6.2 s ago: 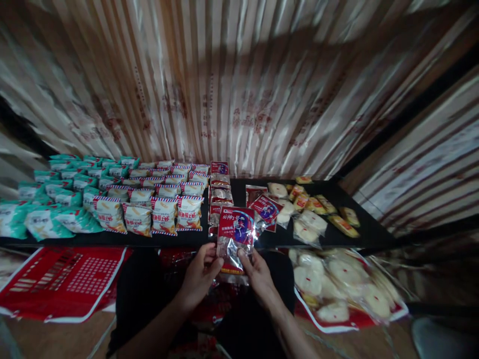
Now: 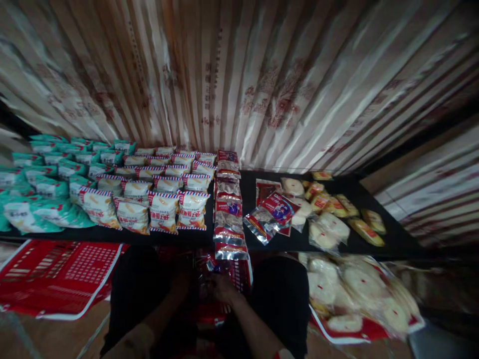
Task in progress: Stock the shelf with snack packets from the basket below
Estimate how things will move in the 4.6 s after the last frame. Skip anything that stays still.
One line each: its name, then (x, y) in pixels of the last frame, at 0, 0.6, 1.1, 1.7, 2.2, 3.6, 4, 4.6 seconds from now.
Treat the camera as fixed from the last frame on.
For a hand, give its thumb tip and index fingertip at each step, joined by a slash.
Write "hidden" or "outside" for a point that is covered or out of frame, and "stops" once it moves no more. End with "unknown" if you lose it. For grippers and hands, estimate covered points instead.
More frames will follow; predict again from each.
red and silver snack packet: (205, 276) (205, 283) (205, 315) (230, 297) (234, 270) (256, 253) (243, 247) (244, 236)
right hand: (212, 288)/(206, 287) (216, 292)/(208, 272) (220, 295)/(211, 287) (260, 295)/(252, 284) (260, 293)/(253, 282) (269, 277)/(259, 254) (260, 265)/(258, 249) (258, 243)/(261, 229)

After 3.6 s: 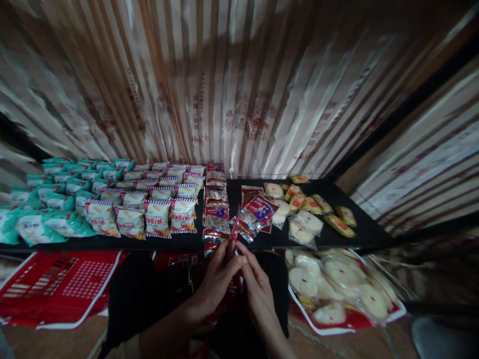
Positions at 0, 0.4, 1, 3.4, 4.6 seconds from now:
red and silver snack packet: (233, 241) (223, 238) (226, 232) (217, 201) (215, 190)
left hand: (241, 257)/(238, 240) (228, 247)/(228, 242) (226, 227)/(227, 225) (217, 216)/(214, 204) (226, 216)/(224, 206)
right hand: (242, 258)/(237, 244) (236, 251)/(238, 241) (235, 233)/(240, 224) (223, 201)/(221, 197) (216, 185)/(214, 181)

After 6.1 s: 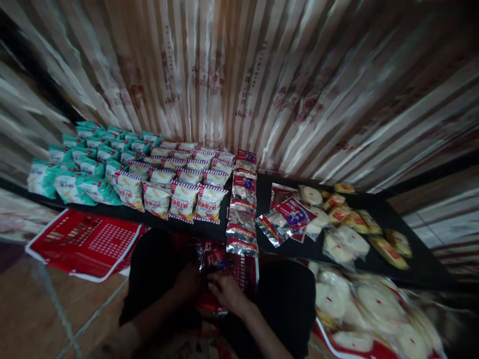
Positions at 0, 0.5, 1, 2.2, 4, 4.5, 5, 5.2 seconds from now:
red and silver snack packet: (214, 263) (218, 265) (217, 262) (242, 272) (262, 186) (250, 173) stops
right hand: (211, 287)/(204, 282) (220, 278)/(214, 276) (223, 289)/(215, 263) (252, 270)/(246, 255) unknown

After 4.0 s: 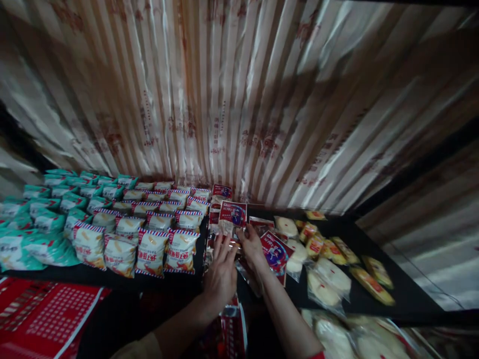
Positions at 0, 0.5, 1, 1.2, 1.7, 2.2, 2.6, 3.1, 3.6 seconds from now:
red and silver snack packet: (231, 224) (222, 210) (221, 210) (220, 208) (221, 202) (221, 202) (221, 202) (221, 201) (219, 206)
left hand: (228, 263)/(238, 245) (225, 244)/(227, 225) (223, 246)/(225, 228) (223, 246)/(224, 228) (224, 247)/(225, 228) (226, 245)/(226, 231) (226, 245)/(225, 230) (225, 245)/(227, 231) (225, 247)/(230, 238)

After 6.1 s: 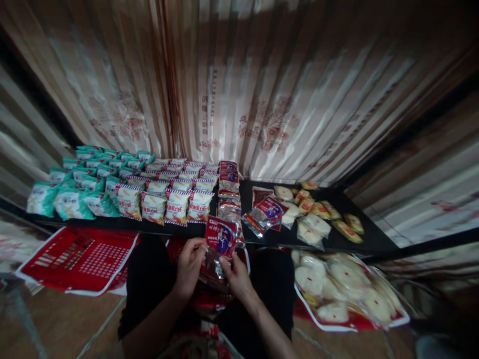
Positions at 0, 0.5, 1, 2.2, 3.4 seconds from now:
red and silver snack packet: (219, 250) (228, 252) (239, 218) (230, 189) (230, 185)
left hand: (204, 244)/(206, 244) (221, 258)/(220, 259) (233, 235)/(229, 218) (228, 215)/(226, 206) (230, 223)/(230, 210)
right hand: (221, 256)/(218, 251) (236, 251)/(236, 239) (248, 219)/(248, 213) (233, 195)/(233, 190) (223, 195)/(222, 187)

